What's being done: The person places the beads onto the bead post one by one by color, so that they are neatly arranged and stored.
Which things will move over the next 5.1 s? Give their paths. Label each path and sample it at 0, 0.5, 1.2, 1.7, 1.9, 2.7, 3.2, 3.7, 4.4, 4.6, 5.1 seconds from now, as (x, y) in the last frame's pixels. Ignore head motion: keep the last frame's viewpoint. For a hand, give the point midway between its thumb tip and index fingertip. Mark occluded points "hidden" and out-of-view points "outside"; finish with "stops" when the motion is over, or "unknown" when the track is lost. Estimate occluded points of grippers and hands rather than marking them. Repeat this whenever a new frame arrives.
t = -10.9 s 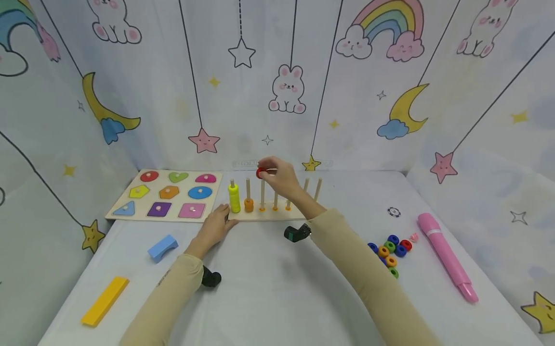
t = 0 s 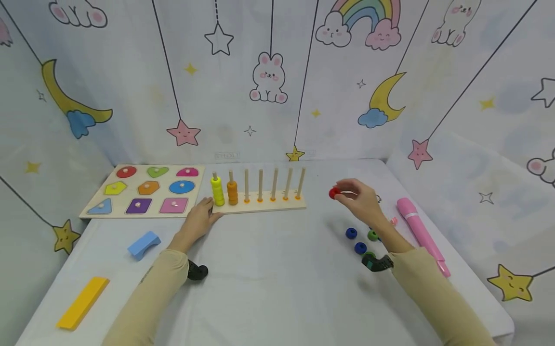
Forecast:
red bead: (334, 192) (269, 165) (245, 172) (247, 199) stops
red bead: (386, 228) (386, 228) (386, 228) (386, 228) (386, 227) (387, 225) (385, 226) (367, 202) (294, 164) (273, 162) (246, 168)
right hand: (339, 190) (272, 162) (246, 164) (278, 163) (313, 176) (390, 217) (388, 225) (370, 198) (297, 161) (275, 158) (246, 164)

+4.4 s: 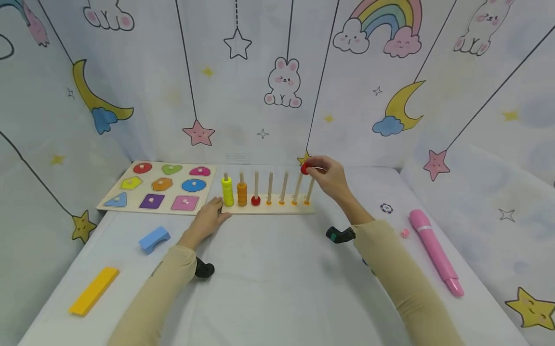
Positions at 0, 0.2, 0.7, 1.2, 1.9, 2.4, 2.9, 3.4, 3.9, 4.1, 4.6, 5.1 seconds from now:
red bead: (305, 168) (284, 165) (257, 170) (257, 196) stops
blue bead: (395, 249) (395, 249) (395, 249) (395, 249) (395, 249) (395, 249) (395, 253) (398, 245) (352, 206) (329, 192) (286, 172) (273, 171)
right hand: (308, 165) (286, 162) (257, 166) (274, 165) (368, 207) (396, 237) (393, 246) (396, 242) (353, 204) (329, 190) (285, 171) (271, 170)

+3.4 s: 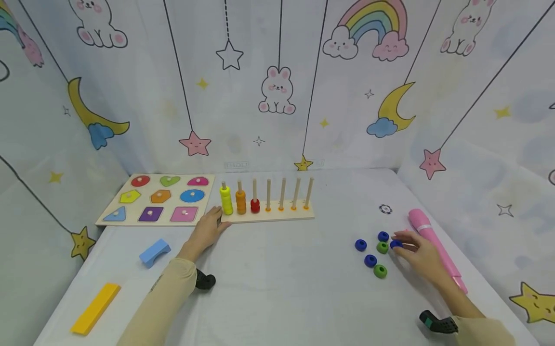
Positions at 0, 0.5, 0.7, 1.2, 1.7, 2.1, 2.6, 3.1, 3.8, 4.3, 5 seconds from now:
blue bead: (396, 245) (349, 208) (325, 195) (282, 177) (270, 177) (268, 208) stops
blue bead: (383, 236) (383, 236) (383, 236) (383, 236) (383, 236) (383, 236) (383, 236) (383, 236) (382, 235) (361, 210) (289, 176)
right hand: (395, 242) (350, 206) (326, 193) (281, 176) (267, 176) (275, 173) (330, 188) (381, 220) (383, 230) (363, 205) (290, 171)

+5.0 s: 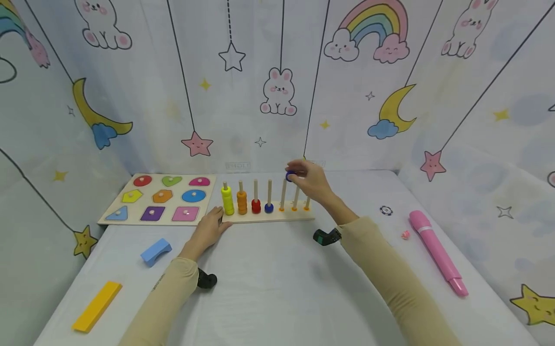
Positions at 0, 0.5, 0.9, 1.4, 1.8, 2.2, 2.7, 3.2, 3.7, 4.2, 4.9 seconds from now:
blue bead: (290, 177) (269, 177) (267, 202) stops
blue bead: (360, 246) (360, 246) (360, 246) (360, 246) (360, 246) (360, 246) (360, 246) (360, 246) (358, 245) (343, 225) (278, 177)
right hand: (290, 171) (267, 172) (268, 172) (305, 178) (360, 214) (377, 239) (378, 245) (377, 242) (358, 242) (345, 222) (280, 173)

